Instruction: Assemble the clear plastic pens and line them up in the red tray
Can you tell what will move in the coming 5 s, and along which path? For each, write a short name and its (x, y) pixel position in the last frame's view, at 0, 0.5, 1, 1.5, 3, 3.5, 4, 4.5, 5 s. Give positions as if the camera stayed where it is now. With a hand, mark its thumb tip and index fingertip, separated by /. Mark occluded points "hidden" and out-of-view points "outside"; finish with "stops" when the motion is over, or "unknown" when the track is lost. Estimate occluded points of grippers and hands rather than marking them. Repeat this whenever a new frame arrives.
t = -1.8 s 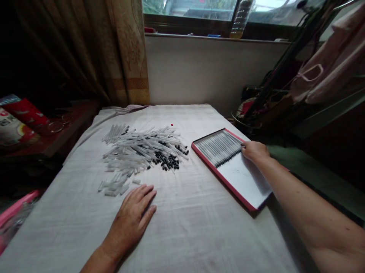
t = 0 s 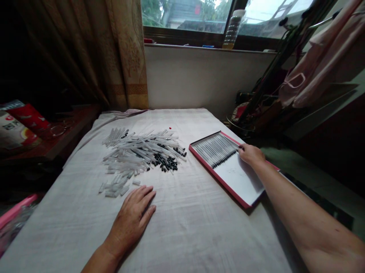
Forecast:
clear pen barrel: hidden (179, 157) (179, 156) (148, 190) (141, 195) (141, 196) (134, 193) (119, 192) (126, 198)
thin ink refill: hidden hidden hidden hidden (173, 176) (158, 186) hidden hidden hidden
left hand: (152, 207)/(155, 193) (152, 205)/(155, 193) (151, 204)/(155, 195) (147, 202)/(150, 186) (143, 198)/(148, 190) (144, 200)/(149, 192) (136, 195)/(141, 188) (122, 187)/(125, 182) (127, 189)/(130, 187)
right hand: (239, 150)/(238, 148) (193, 150)/(192, 149) (184, 161)/(185, 159) (157, 186)/(152, 189) (192, 160)/(191, 162) (166, 177)/(165, 177) (156, 186)/(152, 177) (167, 171)/(165, 168) (163, 170)/(165, 168)

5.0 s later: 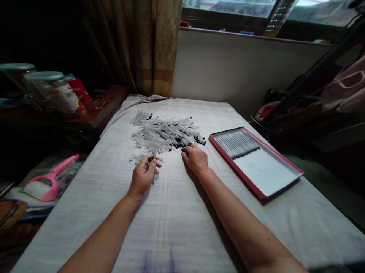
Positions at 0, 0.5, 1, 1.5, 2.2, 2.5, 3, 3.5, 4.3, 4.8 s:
clear pen barrel: (154, 167) (164, 167) (166, 167) (166, 168) (171, 171) stops
black pen end plug: (185, 151) (189, 157) (182, 180) (183, 175) (185, 165) (185, 165) stops
left hand: (157, 159)/(156, 160) (165, 169)/(166, 165) (167, 170)/(167, 167) (167, 170)/(167, 167) (171, 175)/(173, 171) stops
right hand: (183, 152)/(184, 151) (189, 158)/(187, 157) (188, 164)/(185, 164) (184, 175)/(182, 174) (185, 167)/(184, 165) (184, 168)/(183, 166) (185, 170)/(182, 171) (186, 170)/(185, 173) (185, 172)/(183, 169) (185, 171)/(185, 173)

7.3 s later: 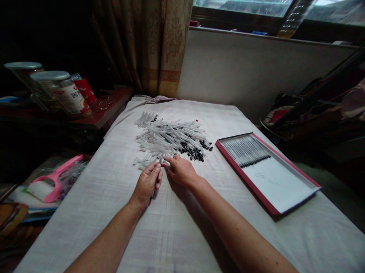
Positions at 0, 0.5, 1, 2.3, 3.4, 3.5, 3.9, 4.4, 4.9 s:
clear pen barrel: (156, 177) (171, 180) (176, 184) (178, 182) hidden hidden hidden hidden hidden
clear pen cap: (166, 163) (197, 171) (192, 178) (190, 176) hidden hidden hidden hidden hidden
clear pen barrel: hidden hidden hidden hidden hidden hidden hidden (205, 147) (182, 172)
left hand: (163, 164)/(165, 167) (178, 184)/(182, 176) (180, 187)/(185, 181) (180, 185)/(183, 184) (179, 183)/(181, 180) (179, 183)/(181, 181) (178, 180)/(179, 177) (178, 181)/(180, 179) (174, 177)/(177, 167)
right hand: (168, 167)/(164, 161) (197, 170)/(196, 169) (192, 177)/(193, 176) (188, 178)/(186, 178) (226, 147)/(224, 145) (227, 147)/(224, 146) (213, 145)/(213, 147) (210, 153)/(210, 154) (193, 174)/(191, 175)

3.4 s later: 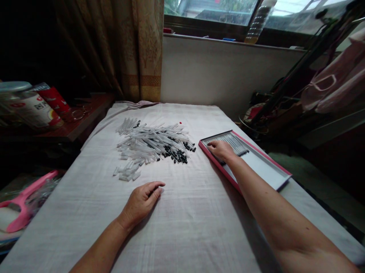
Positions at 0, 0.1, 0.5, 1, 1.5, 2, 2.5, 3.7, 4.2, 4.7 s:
clear pen barrel: hidden hidden hidden (188, 149) (163, 177) (156, 178) (155, 179) (153, 179) (151, 182) (153, 178)
thin ink refill: hidden hidden hidden hidden hidden hidden hidden (184, 165) (176, 169) hidden
left hand: (160, 189)/(164, 186) (160, 189)/(164, 186) (159, 186)/(162, 183) (159, 187)/(163, 185) (155, 184)/(158, 173) (152, 183)/(155, 178) stops
right hand: (208, 147)/(207, 145) (209, 147)/(207, 146) (194, 146)/(196, 148) (193, 155)/(194, 156) (173, 178)/(173, 180) (178, 163)/(179, 163) (180, 162)/(181, 163) (201, 154)/(203, 156) (193, 157)/(193, 160) (177, 164)/(173, 162)

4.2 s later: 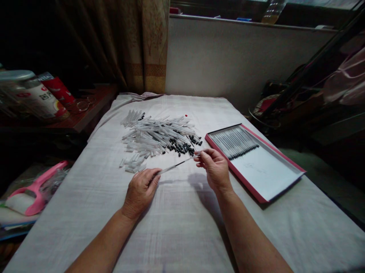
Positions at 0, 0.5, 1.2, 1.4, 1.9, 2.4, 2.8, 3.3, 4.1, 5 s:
clear pen barrel: (157, 174) (159, 171) (163, 174) (163, 175) (164, 174) (164, 173) (166, 174) (167, 176) stops
black pen end plug: hidden (180, 155) (185, 168) (186, 166) (189, 165) (192, 164) (182, 170) (182, 171) (182, 174) (182, 176)
left hand: (158, 176)/(160, 172) (157, 175)/(159, 170) (161, 179)/(164, 172) (161, 179)/(165, 173) (161, 180)/(166, 172) (161, 180)/(164, 172) (162, 181)/(166, 173) (162, 181)/(167, 175) stops
right hand: (200, 151)/(200, 154) (183, 158)/(179, 156) (186, 168)/(185, 166) (187, 166)/(187, 165) (190, 163)/(188, 166) (191, 164)/(194, 165) (180, 170)/(179, 167) (182, 170)/(182, 171) (181, 173)/(181, 177) (182, 175)/(182, 179)

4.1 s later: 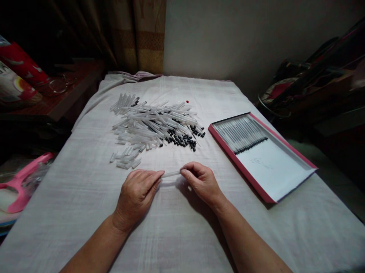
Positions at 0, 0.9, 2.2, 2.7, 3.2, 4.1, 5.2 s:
clear pen barrel: (164, 175) (163, 175) (163, 175) (162, 176) (162, 167) (94, 182) (113, 180)
clear pen cap: hidden hidden hidden hidden hidden (149, 164) (156, 157)
left hand: (159, 181)/(165, 174) (158, 181)/(164, 174) (159, 181)/(164, 174) (154, 179)/(164, 175) (155, 175)/(159, 167) (96, 168)/(102, 165) (120, 176)/(127, 167)
right hand: (181, 170)/(180, 175) (182, 173)/(181, 177) (182, 175)/(179, 172) (181, 172)/(183, 182) (183, 162)/(184, 175) (147, 167)/(147, 168) (155, 164)/(156, 164)

